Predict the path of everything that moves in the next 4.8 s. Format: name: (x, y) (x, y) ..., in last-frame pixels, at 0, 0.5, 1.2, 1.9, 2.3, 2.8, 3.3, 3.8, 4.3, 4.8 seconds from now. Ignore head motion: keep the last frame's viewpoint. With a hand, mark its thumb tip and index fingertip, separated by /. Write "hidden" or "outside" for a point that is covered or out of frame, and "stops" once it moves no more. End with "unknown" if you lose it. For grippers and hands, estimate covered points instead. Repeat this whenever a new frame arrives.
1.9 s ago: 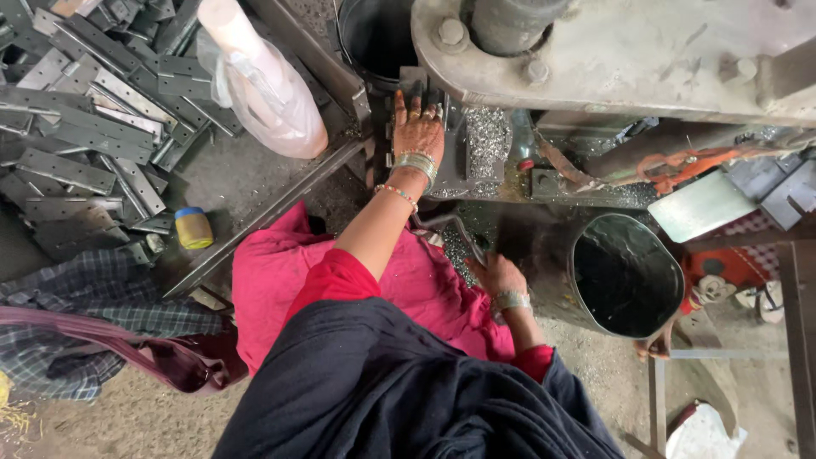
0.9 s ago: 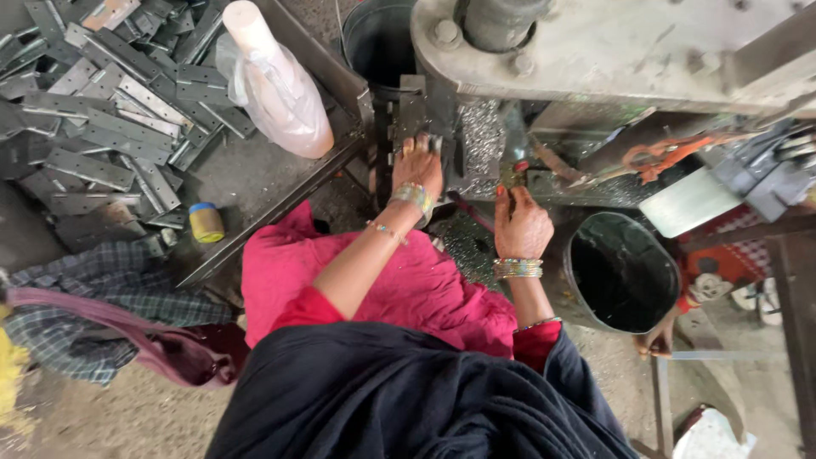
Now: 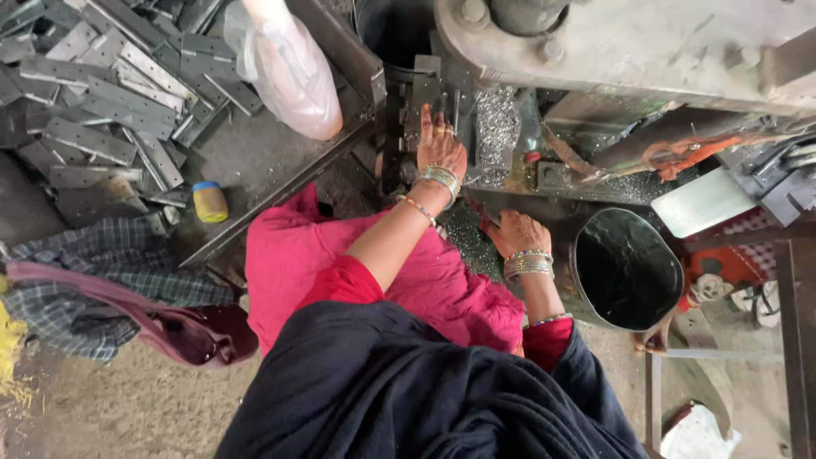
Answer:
small yellow jar with blue lid: (209, 201) (209, 201) (209, 201) (212, 202) (303, 147) stops
bent metal machine lever: (478, 210) (477, 207) (481, 228) (484, 199) (486, 195) (482, 189) (487, 179) (490, 211) (482, 206) (479, 227)
steel hinge: (453, 112) (453, 94) (461, 89) hidden hidden hidden hidden hidden hidden hidden
steel hinge: hidden hidden hidden hidden (158, 171) (157, 148) (454, 146) (461, 134) (460, 115) (460, 107)
left hand: (455, 150)/(448, 138) (451, 135)/(452, 120) (455, 116)/(451, 113) (270, 190)/(253, 179) (209, 175)/(183, 163) (170, 166)/(152, 148) (446, 171)/(453, 153) (457, 167)/(460, 143) (463, 147)/(453, 135) (462, 141)/(461, 125)
right hand: (484, 234)/(508, 233) (484, 232)/(503, 231) (473, 250)/(491, 254) (510, 193)/(521, 198) (514, 188)/(524, 195) (513, 185)/(520, 192) (508, 177)/(521, 179) (500, 235)/(513, 232) (493, 230)/(513, 233) (487, 243)/(508, 244)

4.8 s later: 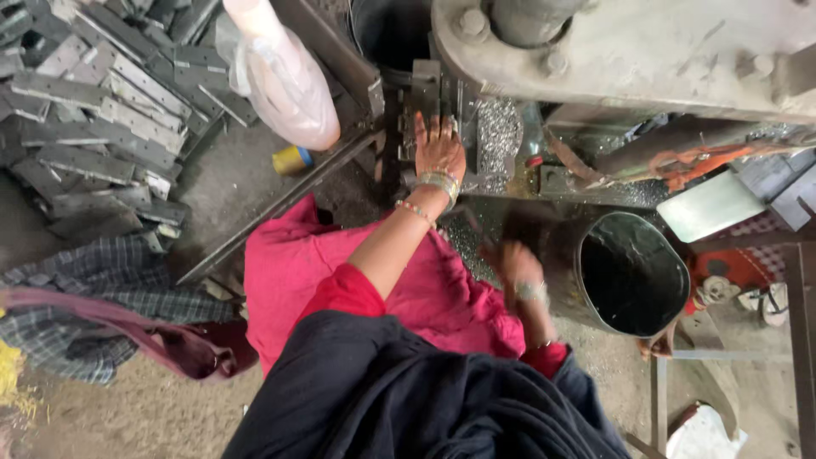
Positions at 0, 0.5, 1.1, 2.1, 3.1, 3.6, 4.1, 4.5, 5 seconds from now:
bent metal machine lever: (474, 229) (479, 234) (492, 207) (479, 231) (474, 223) (480, 234) (476, 208) (477, 234) (483, 205)
steel hinge: hidden hidden (453, 158) (449, 130) (450, 89) (451, 84) (458, 97) (460, 90) (463, 93)
left hand: (455, 143)/(454, 127) (455, 114)/(452, 101) (448, 202)/(447, 181) (447, 158)/(448, 131) (457, 139)/(452, 119) (451, 116)/(444, 117) (450, 131)/(445, 118) (442, 128)/(441, 106) (199, 140)/(161, 124)
right hand: (483, 246)/(504, 246) (477, 252)/(499, 256) (511, 184)/(523, 186) (481, 237)/(498, 237) (477, 246)/(495, 250) (477, 249)/(497, 254) (483, 235)/(507, 235) (479, 257)/(496, 258) (510, 190)/(518, 193)

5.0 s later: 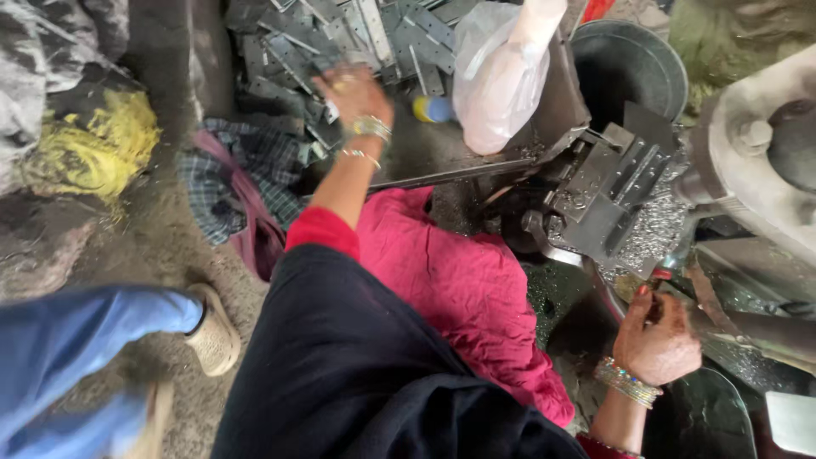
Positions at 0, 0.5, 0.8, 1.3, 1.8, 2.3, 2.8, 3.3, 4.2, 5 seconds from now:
bent metal machine lever: (607, 292) (609, 292) (619, 301) (624, 299) (617, 288) (579, 313) (580, 313) (577, 306) (623, 317) (600, 299)
steel hinge: hidden (337, 59) (425, 169) (614, 237) (608, 221) (617, 215) (625, 203) (631, 183) hidden hidden
steel hinge: hidden hidden hidden hidden hidden hidden hidden hidden (603, 241) (606, 217)
left hand: (382, 97)/(361, 68) (333, 82)/(327, 80) (395, 180)/(407, 187) (583, 271)/(577, 271) (592, 258)/(592, 240) (589, 246)/(592, 230) (596, 235)/(599, 220) (611, 218)/(611, 205) (573, 273)/(597, 259) (583, 247)/(592, 232)
right hand: (647, 295)/(652, 302) (644, 287)/(650, 298) (650, 289)/(667, 295) (648, 287)/(661, 298) (635, 289)/(651, 300) (568, 328)/(579, 345) (571, 325)/(582, 341) (569, 324)/(583, 340) (661, 302)/(664, 309) (627, 303)/(635, 309)

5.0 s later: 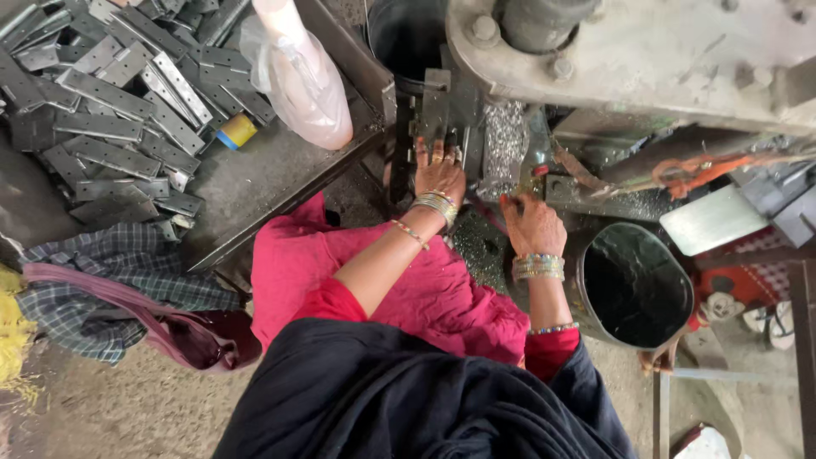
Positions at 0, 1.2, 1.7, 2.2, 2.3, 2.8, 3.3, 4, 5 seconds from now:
bent metal machine lever: (487, 212) (488, 221) (484, 216) (484, 232) (483, 226) (482, 220) (480, 230) (484, 237) (490, 232)
steel hinge: (459, 143) (463, 125) (465, 128) (463, 133) (462, 124) (461, 126) (463, 105) (465, 107) (470, 119)
left hand: (455, 177)/(457, 161) (461, 163)/(457, 152) (463, 163)/(456, 156) (465, 169)/(456, 160) (465, 169)/(455, 157) (461, 168)/(452, 160) (460, 147)/(457, 136) (460, 132)/(457, 123) (462, 166)/(457, 161)
right hand: (506, 203)/(518, 206) (491, 238)/(512, 235) (489, 230)/(511, 233) (489, 247)/(505, 251) (490, 248)/(507, 252) (486, 238)/(508, 241) (486, 243)/(502, 239) (482, 254)/(502, 257) (489, 248)/(507, 252)

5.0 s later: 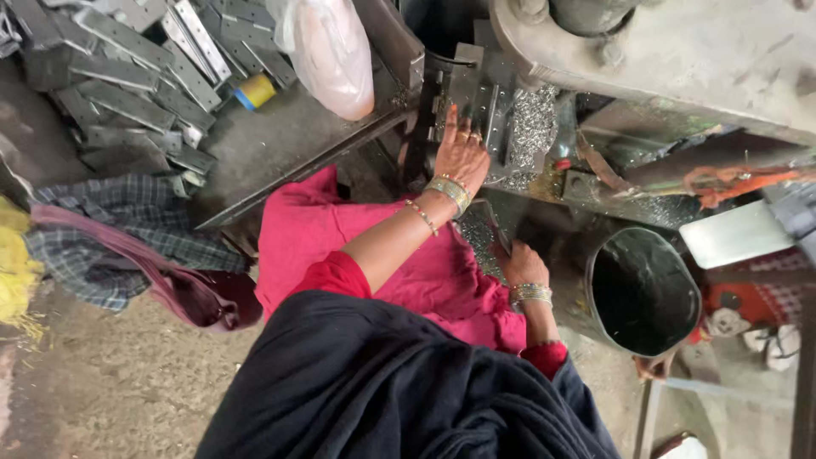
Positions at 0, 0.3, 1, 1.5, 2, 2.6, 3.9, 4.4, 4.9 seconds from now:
bent metal machine lever: (497, 232) (484, 205) (516, 209) (498, 208) (494, 219) (481, 192) (481, 231) stops
steel hinge: (491, 112) (468, 82) (468, 82) (468, 82) (468, 82) (468, 82) hidden hidden hidden
steel hinge: hidden hidden (184, 83) (195, 126) (398, 225) (448, 159) (469, 118) (477, 113) (470, 117)
left hand: (476, 161)/(470, 155) (441, 150)/(440, 132) (203, 94)/(202, 98) (223, 151)/(205, 137) (401, 246)/(402, 219) (435, 165)/(443, 152) (470, 156)/(465, 143) (472, 162)/(463, 161) (467, 156)/(461, 153)
right hand: (494, 248)/(511, 253) (501, 193)/(522, 192) (548, 205)/(558, 213) (516, 197)/(525, 199) (401, 269)/(412, 219) (491, 205)/(503, 172) (487, 246)/(509, 252) (491, 242)/(510, 251) (486, 251)/(506, 259)

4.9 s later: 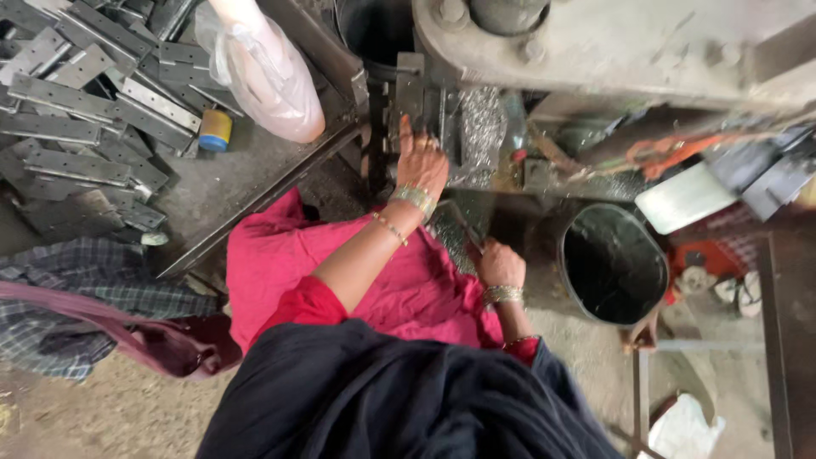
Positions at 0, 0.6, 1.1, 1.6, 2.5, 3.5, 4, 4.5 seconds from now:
bent metal machine lever: (464, 226) (462, 228) (463, 231) (462, 207) (470, 211) (470, 197) (466, 230) (468, 233)
steel hinge: (437, 117) (440, 102) (438, 97) hidden hidden hidden hidden hidden
steel hinge: hidden hidden hidden (440, 124) (446, 131) (440, 146) (437, 136) (443, 138)
left hand: (440, 155)/(434, 153) (440, 135)/(434, 136) (433, 128)/(431, 126) (440, 163)/(429, 164) (444, 183)/(440, 147) (438, 185)/(437, 166) (436, 166)/(436, 145) (440, 172)/(436, 162)
right hand: (471, 245)/(490, 250) (469, 250)/(489, 253) (462, 246)/(485, 251) (469, 225)/(493, 227) (479, 223)/(496, 225) (474, 201)/(496, 203) (470, 244)/(489, 249) (471, 250)/(491, 252)

